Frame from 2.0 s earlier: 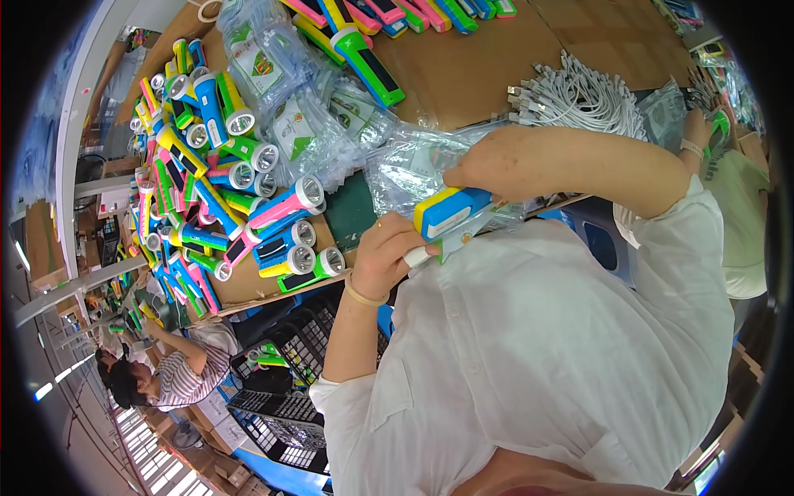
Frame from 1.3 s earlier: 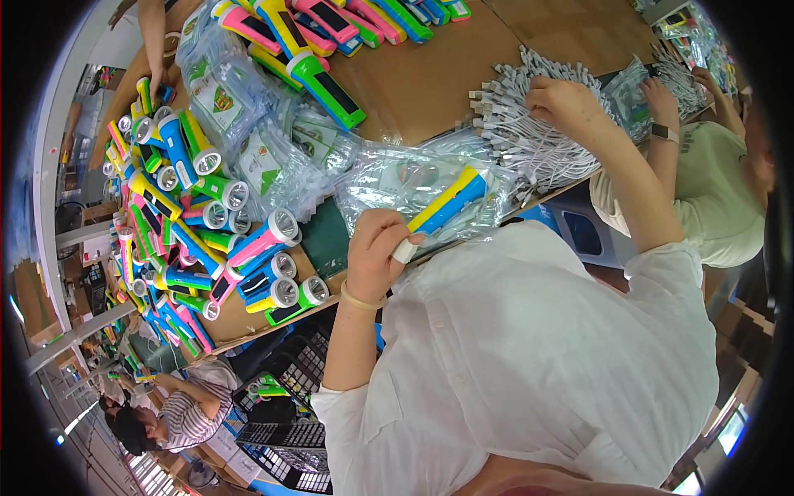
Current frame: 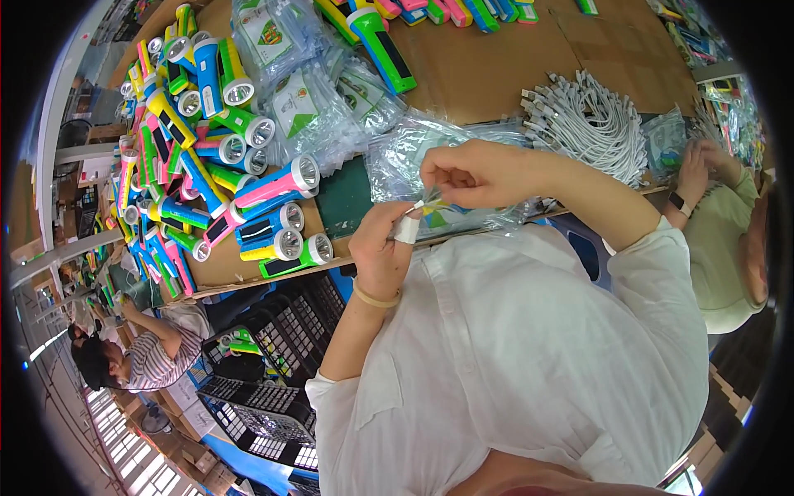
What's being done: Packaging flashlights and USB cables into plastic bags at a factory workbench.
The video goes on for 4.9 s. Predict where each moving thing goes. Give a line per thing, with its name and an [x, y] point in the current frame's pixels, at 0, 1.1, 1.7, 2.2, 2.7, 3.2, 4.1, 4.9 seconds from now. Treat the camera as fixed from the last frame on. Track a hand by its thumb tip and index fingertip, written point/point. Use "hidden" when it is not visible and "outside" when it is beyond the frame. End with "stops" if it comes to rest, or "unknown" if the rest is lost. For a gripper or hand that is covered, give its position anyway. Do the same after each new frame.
blue and yellow flashlight: [449, 211] [619, 13] hidden hidden hidden hidden hidden hidden
green and blue flashlight: [382, 51] [382, 51] [382, 51] [382, 51] [382, 51] [382, 51] [384, 49] [484, 195]
clear printed plastic bag: [462, 208] [618, 8] hidden hidden hidden hidden hidden hidden
clear printed plastic bag: hidden [474, 185] [474, 185] [472, 192] [468, 192] [469, 203] [493, 187] [480, 215]
left hand: [414, 217]/[409, 207] [466, 161]/[467, 137] [454, 174]/[468, 158] [446, 187]/[446, 176] [418, 193]/[415, 185] [413, 200]/[411, 195] [451, 228]/[464, 222] [452, 219]/[446, 209]
right hand: [450, 213]/[448, 197] [652, 21]/[649, 22] [518, 90]/[511, 66] [477, 175]/[479, 165] [484, 164]/[483, 155] [445, 190]/[429, 189] [382, 47]/[385, 48] [505, 200]/[488, 179]

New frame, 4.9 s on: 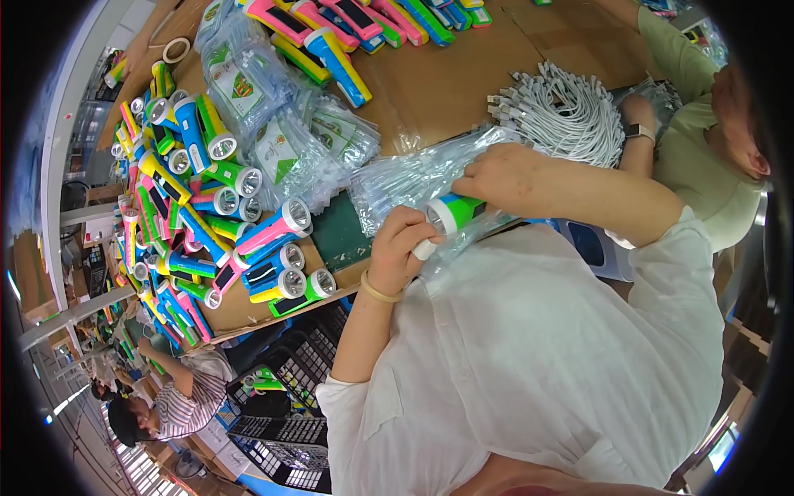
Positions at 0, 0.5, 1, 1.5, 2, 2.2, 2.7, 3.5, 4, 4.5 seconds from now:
green and blue flashlight: [464, 208] [468, 199] [470, 198] [468, 197] [464, 200] [463, 211] [456, 233] [456, 224] [513, 36] hidden
clear printed plastic bag: [469, 226] [462, 194] [463, 195] [463, 194] [460, 195] [462, 206] [462, 227] [451, 203] [519, 40] hidden
white USB cable: hidden [559, 107] [554, 110] [565, 75] [465, 166] [447, 189] hidden hidden hidden hidden
left hand: [439, 236]/[431, 228] [429, 224]/[420, 217] [432, 225]/[423, 217] [435, 227]/[426, 221] [414, 225]/[404, 217] [416, 237]/[414, 227] [410, 240]/[408, 232] [360, 236]/[397, 210] [416, 194]/[408, 179] [413, 194]/[408, 189]
right hand: [488, 208]/[468, 191] [561, 110]/[562, 106] [552, 115]/[556, 110] [597, 64]/[597, 84] [478, 148]/[496, 148] [466, 197]/[472, 182] [433, 234]/[430, 221] [494, 194]/[493, 182] [561, 30]/[555, 33] outside

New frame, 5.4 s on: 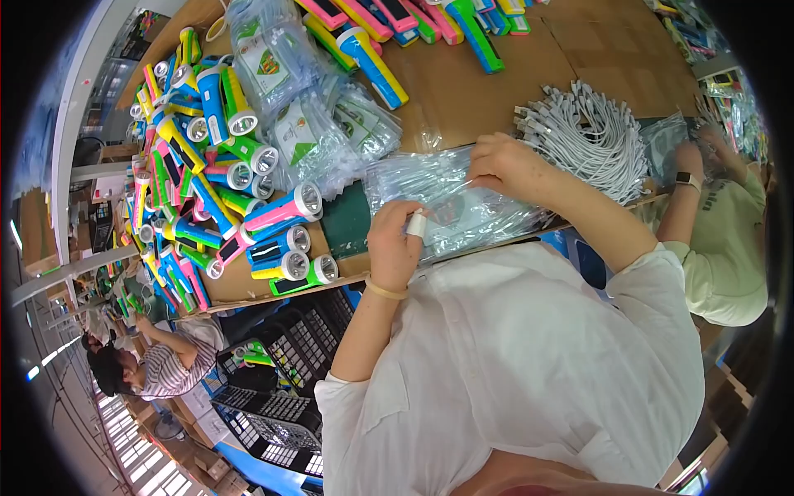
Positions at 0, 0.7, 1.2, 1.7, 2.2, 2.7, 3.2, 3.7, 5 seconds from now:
green and blue flashlight: [475, 35] [475, 35] [476, 33] [447, 174] [457, 224] [480, 217] [477, 218] [475, 220] [466, 225]
clear printed plastic bag: [469, 205] [472, 222] [499, 187] [495, 219] [467, 237] [479, 207] [477, 210] [474, 212] [458, 218]
white USB cable: hidden hidden hidden hidden hidden [586, 129] [596, 87] [494, 191] hidden
left hand: [421, 214]/[420, 207] [417, 228]/[415, 215] [445, 251]/[463, 242] [447, 241]/[453, 233] [440, 235]/[435, 230] [430, 228]/[424, 221] [429, 227]/[423, 220] [425, 231]/[419, 223] [397, 244]/[397, 237]
right hand: [475, 191]/[471, 185] [446, 218]/[441, 211] [471, 39]/[486, 30] [459, 195]/[450, 165] [483, 222]/[475, 209] [593, 133]/[590, 125] [636, 72]/[635, 107] [510, 188]/[537, 193] [497, 205]/[497, 197]

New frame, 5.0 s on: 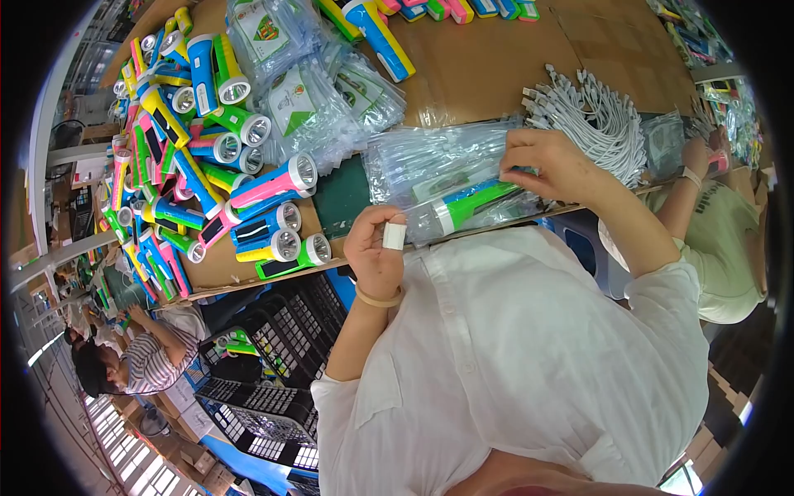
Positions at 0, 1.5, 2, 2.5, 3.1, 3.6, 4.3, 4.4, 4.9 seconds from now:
blue and yellow flashlight: [380, 38] [380, 38] [380, 38] [380, 38] [380, 38] [380, 38] [420, 69] [436, 119] [470, 196]
clear printed plastic bag: hidden [497, 178] [494, 190] [475, 187] [475, 201] [474, 191] [489, 172] [492, 189] [477, 217]
left hand: [399, 220]/[399, 213] [458, 178]/[468, 163] [465, 183]/[474, 166] [431, 187]/[428, 179] [418, 200]/[414, 193] [409, 221]/[420, 208] [438, 237]/[452, 229] [436, 232]/[448, 224] [439, 222]/[439, 212]
right hand: [505, 183]/[505, 174] [540, 53]/[533, 38] [487, 174]/[487, 164] [489, 169]/[488, 159] [469, 186]/[442, 187] [502, 161]/[493, 152] [409, 87]/[398, 74] [438, 144]/[423, 116] [489, 202]/[478, 184]

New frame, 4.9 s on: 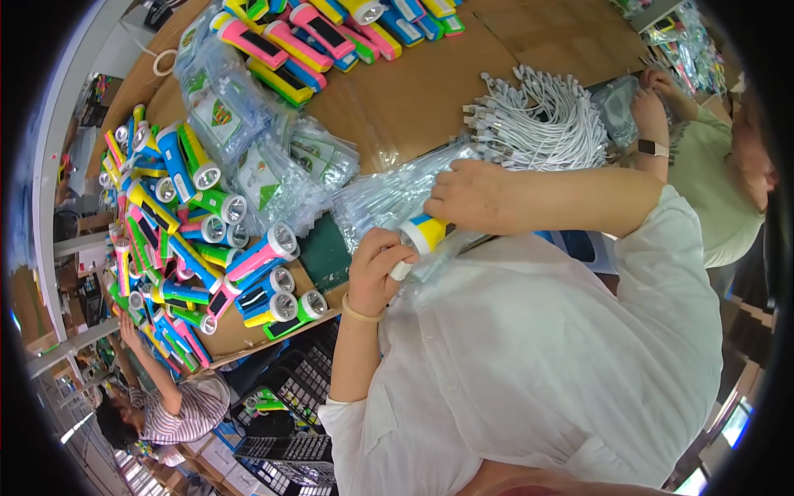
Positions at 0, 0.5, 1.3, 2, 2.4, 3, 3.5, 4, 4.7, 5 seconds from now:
blue and yellow flashlight: [437, 226] [445, 219] [444, 218] [435, 230] [437, 241] [492, 191] outside hidden hidden hidden
clear printed plastic bag: [447, 244] [442, 212] [442, 212] [441, 226] [434, 233] [488, 185] outside hidden hidden hidden
clear printed plastic bag: hidden hidden hidden hidden hidden [433, 212] [433, 212] [433, 212] [450, 217] [451, 221]
white USB cable: hidden [520, 104] [473, 121] [397, 220] hidden hidden hidden hidden hidden hidden
left hand: [412, 258]/[408, 250] [405, 245]/[397, 239] [407, 245]/[399, 241] [389, 251]/[383, 245] [386, 259]/[384, 254] [390, 229]/[395, 224] [408, 207]/[402, 198] [408, 217]/[403, 210] [394, 229]/[389, 218] [395, 232]/[388, 225]
right hand: [457, 225]/[442, 212] [526, 109]/[528, 103] [508, 94]/[512, 118] [409, 226]/[406, 209] [424, 239]/[422, 229] [524, 120]/[525, 120] unknown

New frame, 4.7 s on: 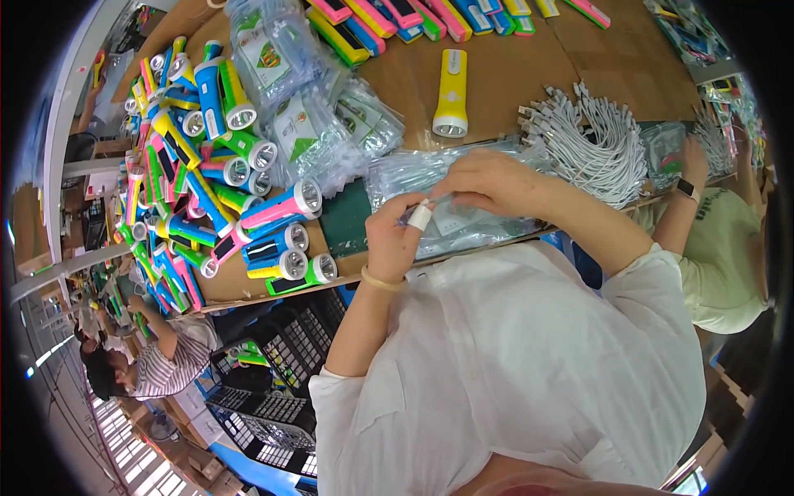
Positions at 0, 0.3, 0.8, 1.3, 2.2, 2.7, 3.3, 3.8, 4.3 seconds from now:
yellow and green flashlight: [452, 93] [452, 93] [452, 93] [450, 96] [469, 230] [478, 205] [479, 205] [470, 212] [462, 231]
clear printed plastic bag: [474, 213] [474, 217] [480, 219] [491, 202] [462, 220] [460, 195] [471, 195] [469, 205] [473, 225]
white USB cable: hidden hidden hidden hidden hidden [588, 148] [576, 99] [458, 193] hidden
left hand: [423, 212]/[420, 201] [423, 216]/[418, 208] [424, 219]/[427, 206] [448, 252]/[456, 249] [437, 241]/[434, 236] [429, 222]/[427, 216] [433, 225]/[430, 218] [421, 224]/[412, 214] [411, 234]/[410, 224]
right hand: [462, 197]/[448, 187] [455, 207]/[437, 204] [457, 210]/[447, 205] [468, 101]/[434, 91] [490, 220]/[464, 208] [593, 154]/[592, 144] [631, 87]/[628, 103] [472, 182]/[485, 175] [430, 233]/[431, 219]

